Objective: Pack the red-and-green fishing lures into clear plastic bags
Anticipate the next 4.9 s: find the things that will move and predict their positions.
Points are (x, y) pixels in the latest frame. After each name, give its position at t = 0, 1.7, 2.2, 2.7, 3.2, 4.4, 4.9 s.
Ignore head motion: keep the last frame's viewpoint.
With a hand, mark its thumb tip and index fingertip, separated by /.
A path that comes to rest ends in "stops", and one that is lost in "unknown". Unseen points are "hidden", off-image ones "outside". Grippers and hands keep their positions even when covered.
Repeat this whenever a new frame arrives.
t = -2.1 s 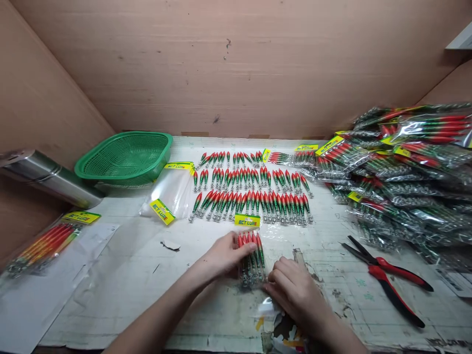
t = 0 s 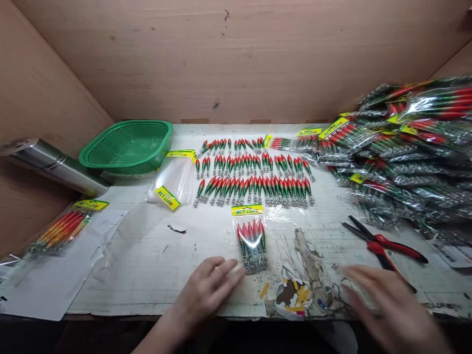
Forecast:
clear lure bag with yellow header: (251, 239) hidden hidden (442, 97) stops
clear lure bag with yellow header: (147, 216) (147, 216) (152, 208) (157, 199) (128, 195) (240, 207) (224, 191)
red-and-green fishing lure: (308, 190) (308, 190) (308, 190) (308, 190) (308, 190) (333, 197) (302, 214)

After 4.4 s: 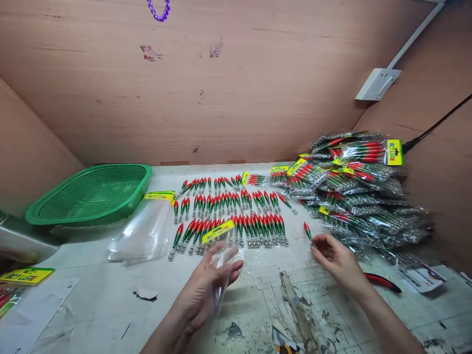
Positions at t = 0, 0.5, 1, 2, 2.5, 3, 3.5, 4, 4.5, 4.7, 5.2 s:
clear lure bag with yellow header: (219, 261) (206, 243) (209, 244) (226, 269) (219, 256) (224, 258) (220, 265) (217, 262) (220, 263) (223, 264) (218, 260)
red-and-green fishing lure: (308, 233) (283, 257) (245, 293) (234, 264) (233, 265) (226, 261) (216, 279) (211, 271) stops
red-and-green fishing lure: (282, 229) (282, 229) (282, 229) (282, 229) (282, 229) (282, 229) (282, 229) (288, 240) (263, 270) (247, 289) (235, 270)
left hand: (229, 259)/(221, 243) (217, 249)/(212, 249) (218, 253)/(215, 251) (229, 260)/(236, 255) (216, 252)/(235, 248) (225, 260)/(239, 248) (217, 257)/(239, 248) (216, 254)/(222, 242) (213, 252)/(226, 245) (216, 254)/(231, 248) (218, 254)/(231, 248)

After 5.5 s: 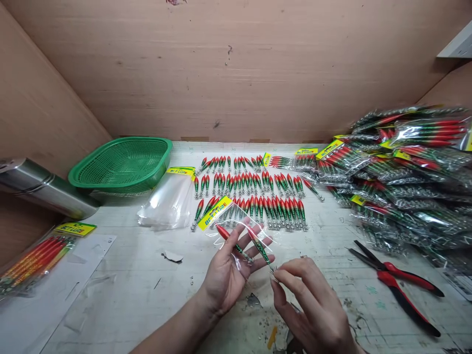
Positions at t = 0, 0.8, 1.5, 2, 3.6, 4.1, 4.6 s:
clear lure bag with yellow header: (236, 236) (240, 248) (231, 232) (232, 241) (242, 249) (244, 250) (245, 252)
red-and-green fishing lure: (233, 244) (255, 251) (274, 257) (276, 258) (236, 244) stops
red-and-green fishing lure: (260, 248) (283, 242) hidden hidden (295, 283) (286, 279) (272, 274)
left hand: (238, 229)/(247, 218) (243, 232)/(254, 226) (249, 238)/(246, 231) (242, 230)/(249, 227) (239, 231)/(250, 222) (243, 233)/(255, 223) (244, 236)/(260, 227)
right hand: (279, 281)/(271, 281) (312, 252)/(305, 244) (283, 277)/(281, 275) (293, 272)/(288, 273) (290, 316)/(280, 304) unknown

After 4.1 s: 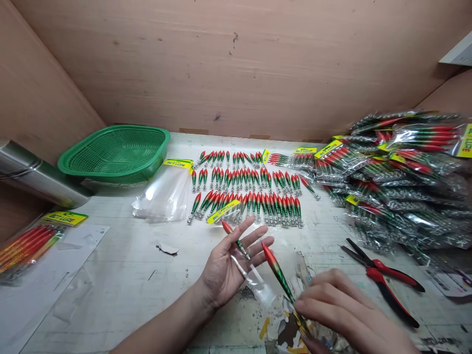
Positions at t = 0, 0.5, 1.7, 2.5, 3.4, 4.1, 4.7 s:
red-and-green fishing lure: (281, 273) (270, 268) (243, 243) (241, 241) stops
red-and-green fishing lure: (298, 210) (298, 210) (307, 226) (270, 272) (246, 240) stops
red-and-green fishing lure: (293, 210) (293, 210) (293, 210) (293, 210) (300, 221) (278, 282) (256, 237)

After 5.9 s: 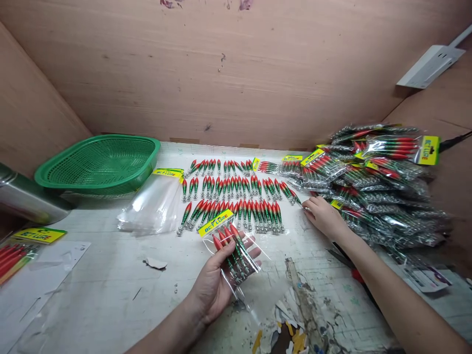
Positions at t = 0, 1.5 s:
red-and-green fishing lure: (304, 204) (246, 246)
right hand: (299, 209)/(300, 207) (280, 285)/(264, 275)

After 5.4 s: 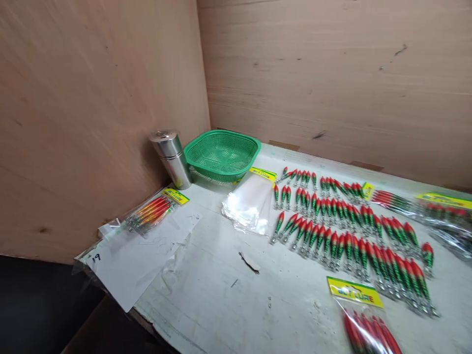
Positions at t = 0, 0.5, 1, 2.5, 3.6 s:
clear lure bag with yellow header: (367, 320) (367, 320) (367, 320) (365, 352) (361, 339)
red-and-green fishing lure: (355, 335) (355, 335) (355, 335) (345, 344) (347, 329)
red-and-green fishing lure: (364, 333) (364, 333) (364, 333) (359, 351) (354, 331)
red-and-green fishing lure: (373, 334) (373, 334) (373, 334) outside (364, 335)
red-and-green fishing lure: (382, 335) (382, 335) (382, 335) outside (370, 339)
red-and-green fishing lure: (391, 337) (391, 337) (391, 337) outside (382, 346)

